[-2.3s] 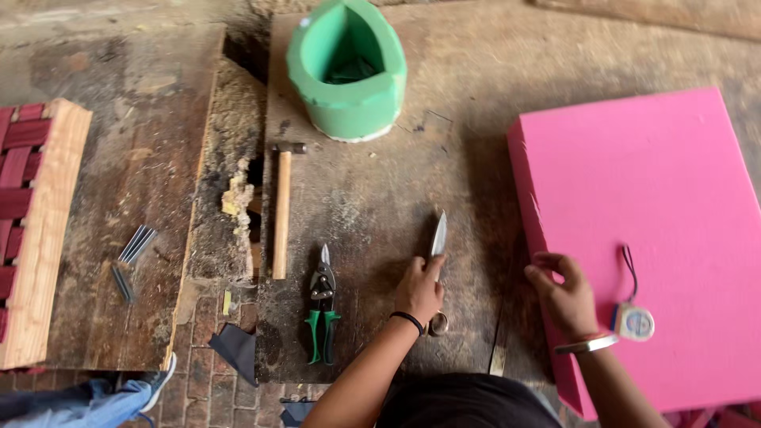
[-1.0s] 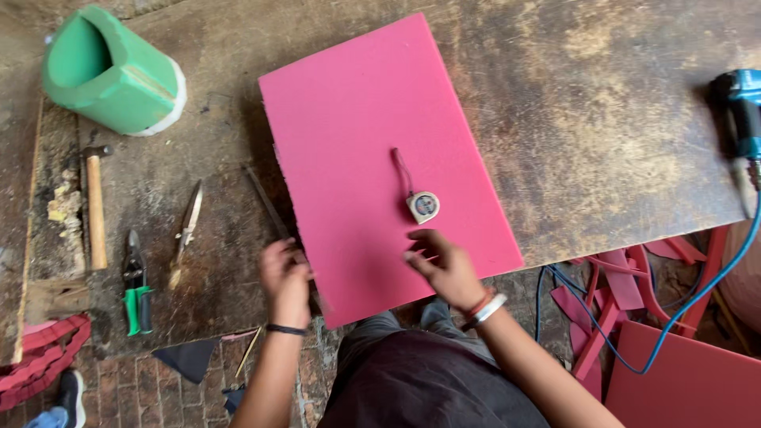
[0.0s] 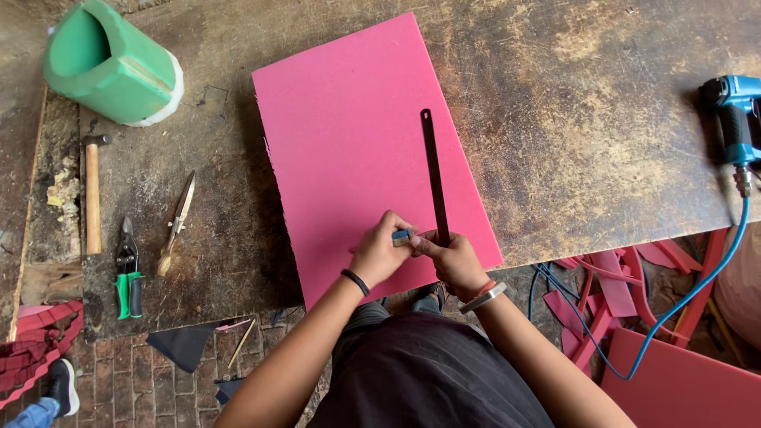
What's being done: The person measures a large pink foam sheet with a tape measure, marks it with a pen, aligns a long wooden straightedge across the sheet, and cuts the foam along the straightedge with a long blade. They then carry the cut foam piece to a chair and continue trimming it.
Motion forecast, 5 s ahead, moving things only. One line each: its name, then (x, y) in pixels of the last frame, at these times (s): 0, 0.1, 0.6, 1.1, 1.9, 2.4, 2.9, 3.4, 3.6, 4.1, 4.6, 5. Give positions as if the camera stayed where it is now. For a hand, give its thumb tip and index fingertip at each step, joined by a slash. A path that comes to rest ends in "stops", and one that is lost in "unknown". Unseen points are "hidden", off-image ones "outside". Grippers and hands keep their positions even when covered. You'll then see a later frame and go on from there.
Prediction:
tape measure: (402, 237) (404, 239) (376, 236) (345, 236) (353, 243) (355, 243) (358, 238) (361, 232) (362, 234) (364, 231) stops
long dark hacksaw blade: (439, 208) (439, 208) (482, 163) (495, 176) (497, 296) (495, 294) (496, 293) (471, 292) (464, 292) (473, 285) (473, 282) (476, 295)
left hand: (417, 243)/(404, 226) (413, 244)/(404, 224) (391, 239)/(378, 240) (350, 234)/(345, 230) (357, 239)/(353, 235) (358, 239)/(355, 236) (358, 237)/(356, 235) (361, 231)/(359, 231) (362, 233)/(358, 234) (363, 232)/(359, 234) stops
right hand: (419, 240)/(415, 246) (413, 243)/(415, 245) (458, 204)/(460, 206) (470, 198)/(492, 196) (485, 293)/(487, 265) (485, 291)/(485, 263) (487, 289)/(485, 261) (462, 293)/(457, 265) (455, 291)/(451, 264) (464, 287)/(463, 264) (466, 284)/(463, 260) (467, 298)/(464, 269)

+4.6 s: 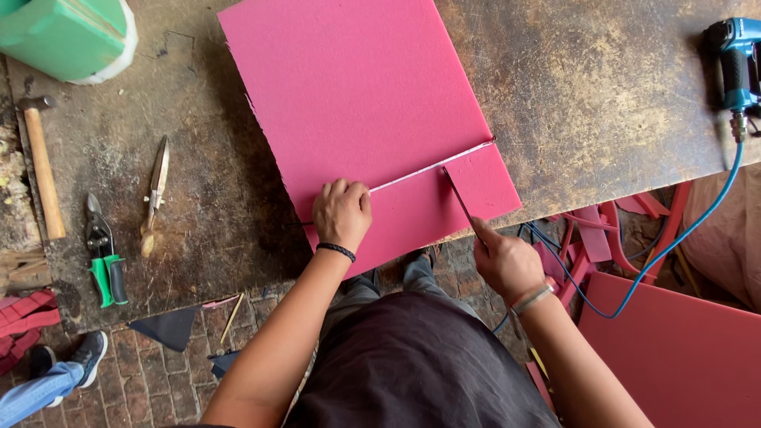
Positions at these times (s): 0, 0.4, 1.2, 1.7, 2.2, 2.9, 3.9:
long dark hacksaw blade: (482, 241) (487, 254) (456, 256) (462, 252) (458, 248) (460, 252) (435, 258)
right hand: (479, 243)/(474, 220) (481, 257)/(477, 228) (449, 258)/(444, 229) (456, 258)/(452, 228) (451, 252)/(446, 225) (457, 254)/(452, 231) (429, 263)/(424, 237)

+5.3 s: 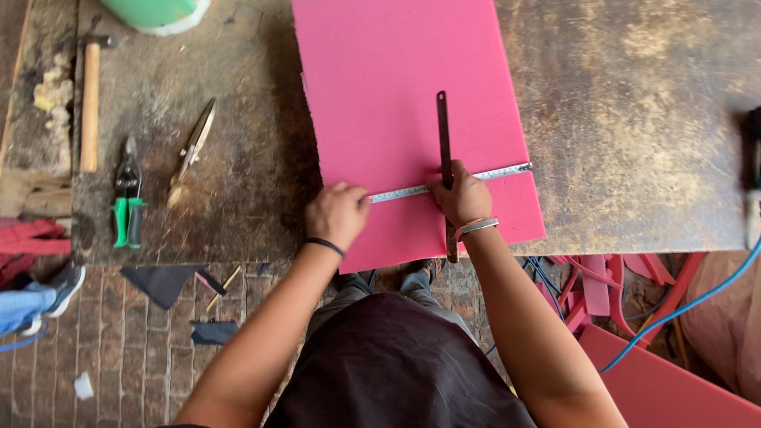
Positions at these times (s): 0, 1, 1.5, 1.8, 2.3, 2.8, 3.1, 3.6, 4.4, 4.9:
long dark hacksaw blade: (447, 176) (420, 277) (424, 269) (424, 268) (430, 282) (403, 281) (405, 277) (405, 278) (409, 283) (417, 200)
left hand: (365, 200)/(363, 197) (353, 202)/(348, 200) (354, 206)/(348, 203) (355, 207)/(348, 204) (358, 205)/(353, 202) (361, 200)/(355, 196) (360, 200)/(355, 196) (360, 200)/(355, 197) (360, 200)/(355, 197) (357, 199)/(351, 193)
right hand: (431, 182)/(449, 177) (411, 267)/(417, 239) (416, 260)/(421, 236) (418, 258)/(422, 237) (421, 258)/(426, 242) (393, 263)/(397, 243) (396, 260)/(400, 240) (396, 261)/(401, 240) (400, 268)/(400, 253) (398, 185)/(414, 177)

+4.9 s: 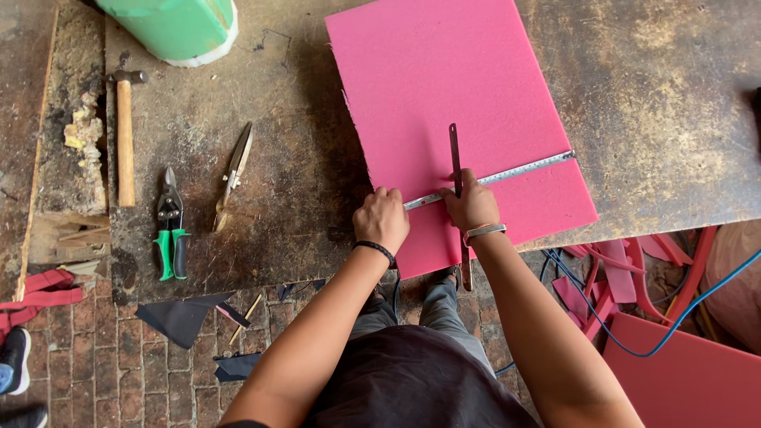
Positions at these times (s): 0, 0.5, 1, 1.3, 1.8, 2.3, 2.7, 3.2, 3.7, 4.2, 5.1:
tape measure: (404, 207) (401, 214) (408, 209) (372, 222) (367, 225) (377, 217) (381, 216) (384, 215) (385, 217) (370, 100) (336, 69)
long dark hacksaw blade: (459, 202) (461, 204) (466, 208) (467, 208) (474, 238) (440, 290) (433, 288) (436, 294) (465, 298) (490, 201) (477, 146)
left hand: (399, 207)/(391, 202) (400, 213)/(394, 212) (405, 210)/(400, 213) (367, 221)/(366, 230) (362, 222)/(363, 223) (372, 215)/(372, 219) (375, 216)/(376, 219) (376, 215)/(377, 220) (380, 215)/(382, 217) (364, 96)/(366, 98) (333, 67)/(334, 66)
right hand: (439, 189)/(452, 179) (446, 191)/(455, 184) (449, 190)/(452, 192) (452, 191)/(451, 194) (464, 218)/(467, 208) (427, 279)/(430, 251) (420, 271)/(423, 246) (425, 272)/(427, 251) (449, 277)/(459, 259) (481, 183)/(484, 171) (466, 123)/(470, 106)

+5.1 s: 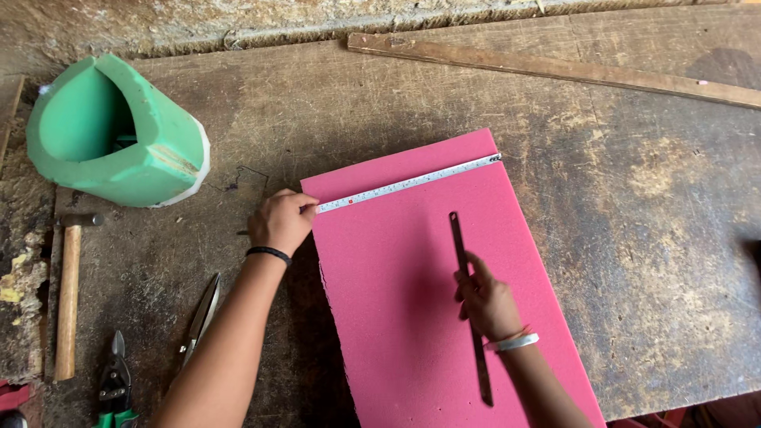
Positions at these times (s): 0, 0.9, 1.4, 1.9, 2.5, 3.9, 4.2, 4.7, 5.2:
tape measure: (316, 209) (320, 209) (319, 208) (318, 210) (320, 208) (373, 194) (388, 187) stops
long dark hacksaw blade: (470, 303) (517, 242) (515, 239) (512, 242) (520, 248) (509, 176) (511, 177) (485, 249) (486, 253)
left hand: (313, 208)/(314, 205) (315, 212)/(315, 211) (314, 213)/(314, 211) (313, 214)/(312, 213) (314, 212)/(314, 210) (372, 191)/(367, 185) (386, 188)/(381, 190) stops
right hand: (457, 277)/(462, 252) (498, 218)/(495, 198) (497, 217)/(492, 200) (498, 217)/(495, 199) (499, 220)/(496, 207) (497, 154)/(497, 157) (496, 149)/(500, 152) (470, 222)/(468, 196) (472, 223)/(470, 197)

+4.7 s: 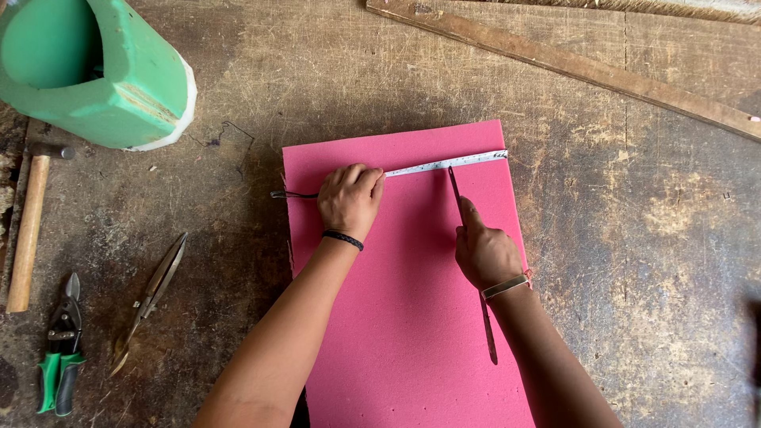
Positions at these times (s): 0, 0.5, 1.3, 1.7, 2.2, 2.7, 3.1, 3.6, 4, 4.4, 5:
tape measure: (384, 175) (385, 175) (386, 174) (386, 174) (387, 174) (389, 174) (390, 174) (389, 173) (390, 172) (392, 171) (328, 176)
long dark hacksaw blade: (472, 258) (472, 262) (454, 262) (448, 261) (444, 261) (424, 268) (420, 265) (419, 276) (420, 266) (433, 192) (434, 191)
left hand: (382, 175)/(376, 175) (382, 176)/(377, 176) (383, 176)/(379, 176) (385, 176)/(379, 176) (385, 176)/(379, 176) (386, 174)/(382, 173) (388, 174)/(383, 174) (387, 174)/(383, 174) (386, 173)/(382, 175) (386, 176)/(384, 175) (323, 178)/(319, 176)
right hand: (462, 227)/(466, 197) (465, 227)/(468, 199) (445, 230)/(446, 200) (437, 232)/(439, 201) (436, 232)/(439, 203) (411, 235)/(414, 202) (410, 235)/(414, 202) (409, 240)/(413, 208) (409, 238)/(413, 208) (413, 169)/(427, 159) (413, 163)/(431, 154)

